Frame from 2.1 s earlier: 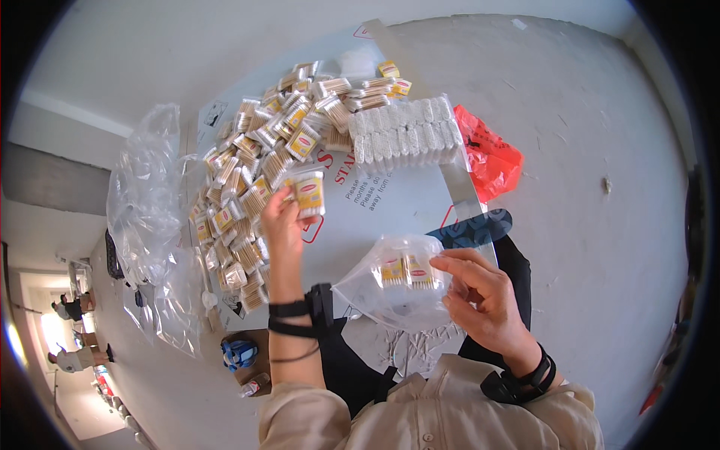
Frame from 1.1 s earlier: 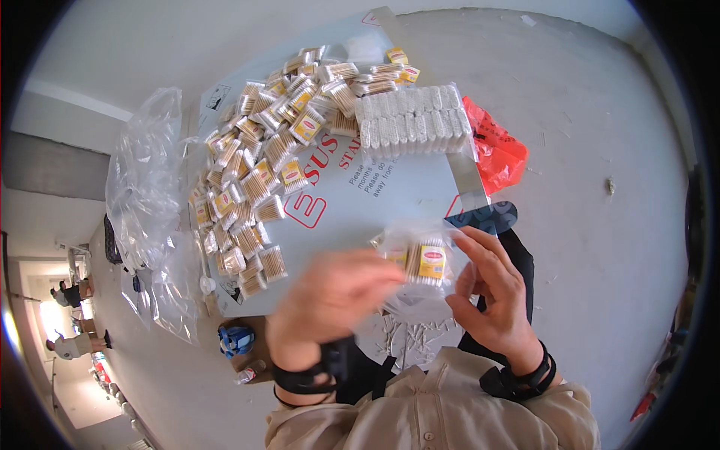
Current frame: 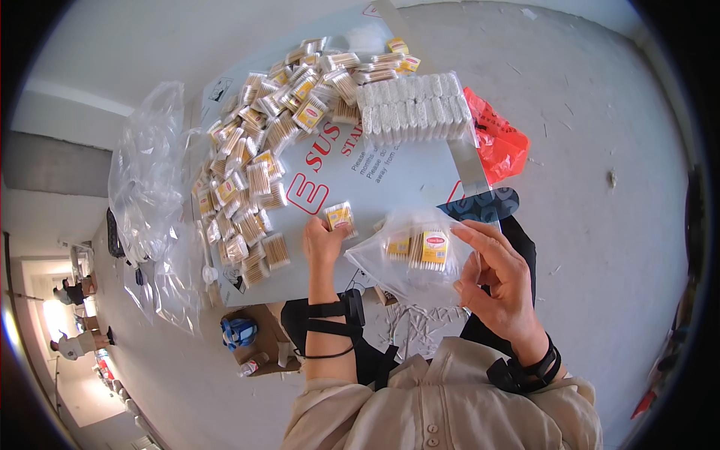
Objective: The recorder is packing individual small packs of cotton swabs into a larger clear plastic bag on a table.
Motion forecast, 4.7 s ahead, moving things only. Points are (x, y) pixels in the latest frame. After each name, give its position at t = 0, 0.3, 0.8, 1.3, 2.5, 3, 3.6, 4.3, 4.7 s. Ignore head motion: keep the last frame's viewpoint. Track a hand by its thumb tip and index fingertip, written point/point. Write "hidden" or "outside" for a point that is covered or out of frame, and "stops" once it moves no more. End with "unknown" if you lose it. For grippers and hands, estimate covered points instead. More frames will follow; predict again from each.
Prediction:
clear plastic packing bag: (412, 256) (408, 256) (413, 250) (410, 243) (415, 245) (401, 239) (413, 246) (403, 248) (401, 249)
yellow-label cotton swab pack: (339, 217) (313, 220) (408, 246) (410, 235) hidden hidden hidden hidden hidden
yellow-label cotton swab pack: (259, 179) (259, 179) (259, 179) (259, 179) (414, 244) (419, 243) (424, 242) (428, 251) (424, 248)
yellow-label cotton swab pack: (268, 165) (268, 165) (268, 165) (268, 165) (268, 165) (268, 165) (324, 176) (396, 241) (393, 241)
left hand: (348, 227)/(327, 230) (320, 224)/(310, 216) (405, 252)/(399, 244) (385, 253)/(384, 238) (420, 277)/(411, 269) (429, 256)/(430, 244) (327, 186)/(314, 191) (390, 251)/(384, 238) (388, 243)/(387, 244)
right hand: (462, 287)/(459, 232) (460, 286)/(455, 232) (454, 290)/(446, 233) (459, 284)/(455, 225) (455, 289)/(455, 225) (448, 292)/(436, 235) (462, 282)/(455, 217) (438, 295)/(435, 231) (430, 293)/(420, 236)

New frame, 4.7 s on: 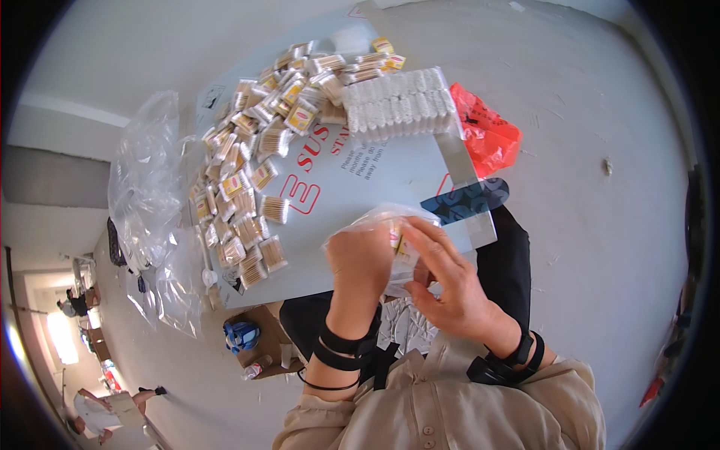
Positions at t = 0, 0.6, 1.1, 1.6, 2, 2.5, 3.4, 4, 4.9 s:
yellow-label cotton swab pack: (379, 232) (365, 227) (371, 231) (385, 233) hidden hidden hidden hidden hidden
yellow-label cotton swab pack: (274, 209) (274, 210) (287, 195) (311, 248) (417, 235) (396, 239) (414, 241) hidden hidden
yellow-label cotton swab pack: (272, 254) (272, 254) (272, 254) (272, 254) (272, 254) (272, 254) (374, 267) (419, 252) hidden
left hand: (379, 237)/(378, 238) (284, 211)/(271, 207) (309, 203)/(293, 192) (317, 250)/(310, 224) (413, 228)/(409, 222) (318, 240)/(315, 239) (350, 282)/(353, 247) (402, 246)/(407, 232) (422, 247)/(416, 237)
right hand: (419, 283)/(405, 226) (440, 269)/(429, 206) (440, 271)/(428, 211) (442, 275)/(427, 215) (442, 270)/(432, 212) (451, 259)/(445, 200) (443, 268)/(433, 207) (444, 270)/(430, 208) (416, 233)/(426, 236)

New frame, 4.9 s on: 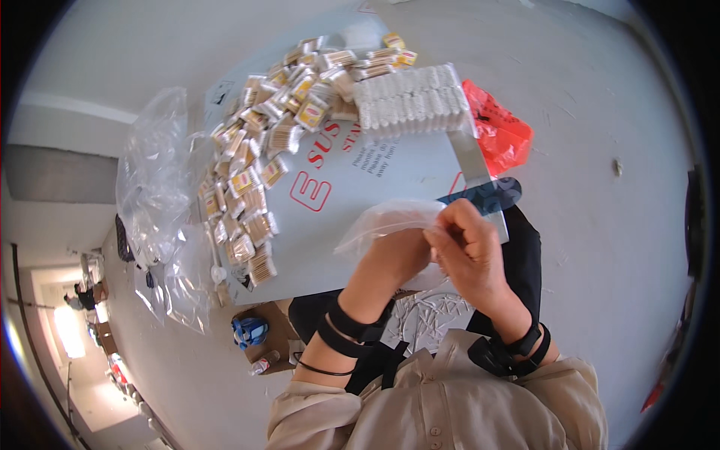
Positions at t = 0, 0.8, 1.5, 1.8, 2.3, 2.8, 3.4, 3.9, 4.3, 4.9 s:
clear plastic packing bag: (394, 234) (397, 245) (396, 241) (398, 238) (402, 244) (395, 246) (409, 242) (401, 251) (405, 244) (421, 236)
yellow-label cotton swab pack: (261, 228) (284, 219) (421, 243) (435, 235) (418, 247) (412, 251) (422, 259) hidden hidden hidden
yellow-label cotton swab pack: hidden hidden (275, 231) (275, 231) (272, 226) (282, 215) (398, 260) (389, 259) (398, 252) hidden
left hand: (434, 246)/(429, 236) (291, 224)/(273, 218) (418, 254)/(423, 228) (442, 256)/(430, 219) (282, 228)/(288, 242) (283, 217)/(284, 225) (387, 261)/(380, 265) (348, 253)/(336, 253) (349, 243)/(348, 240) (366, 240)/(364, 238)
right hand: (430, 233)/(440, 236) (443, 235)/(458, 238) (451, 245)/(460, 241) (449, 241)/(459, 240) (458, 235)/(467, 236) (447, 244)/(456, 243) (438, 246)/(452, 248) (437, 268)/(440, 255) (443, 279)/(445, 270) (404, 261)/(398, 251)

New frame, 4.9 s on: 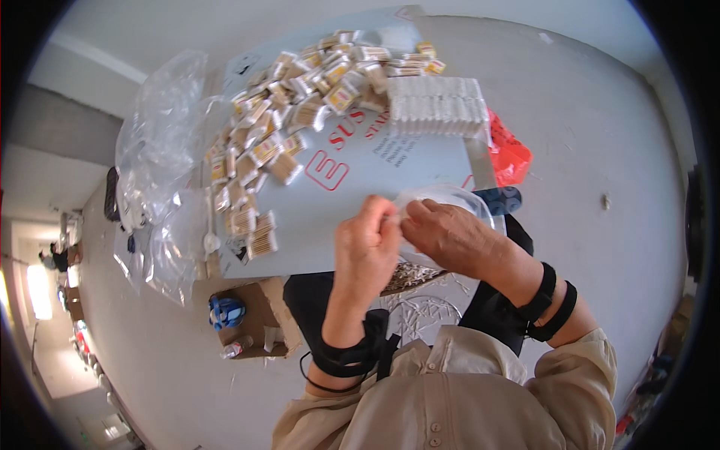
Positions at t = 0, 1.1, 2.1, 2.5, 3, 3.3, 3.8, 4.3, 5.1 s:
clear plastic packing bag: (441, 219) (430, 228) (428, 226) (433, 219) (433, 226) (435, 226) (432, 225) (438, 226) (431, 222)
yellow-label cotton swab pack: (262, 224) (258, 215) (435, 242) (445, 229) (447, 230) stops
yellow-label cotton swab pack: hidden hidden (280, 225) (280, 225) (269, 225) (266, 225) (321, 219) (438, 220) (430, 209)
left hand: (391, 216)/(389, 214) (258, 220)/(255, 223) (421, 255)/(424, 244) (441, 222)/(432, 222) (287, 216)/(283, 218) (264, 233)/(261, 225) (310, 227)/(310, 217) (409, 227)/(426, 213) (418, 229)/(386, 185)
right hand: (420, 242)/(417, 232) (477, 229)/(494, 237) (477, 236)/(488, 233) (475, 238)/(482, 231) (487, 227)/(494, 231) (488, 227)/(495, 230) (483, 228)/(490, 231) (476, 233)/(485, 232) (465, 236)/(467, 212)

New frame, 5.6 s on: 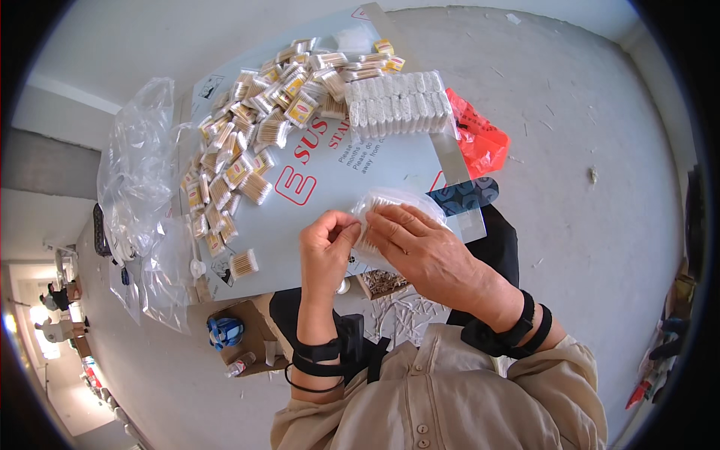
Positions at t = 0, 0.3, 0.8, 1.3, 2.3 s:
clear plastic packing bag: (396, 225) (409, 228) (394, 230) (385, 224) (401, 211)
yellow-label cotton swab pack: (416, 238) (415, 238) (414, 238) (416, 231) (419, 217)
yellow-label cotton swab pack: (386, 221) (388, 221) (393, 219) (398, 214) (407, 204)
left hand: (361, 228)/(358, 227) (362, 221)/(359, 223) (329, 208)/(326, 195) (399, 235)/(392, 230) (343, 220)/(369, 186)
right hand: (400, 258)/(381, 229) (401, 266)/(379, 246) (437, 217)/(453, 213) (433, 220)/(448, 223) (442, 244)/(443, 230)

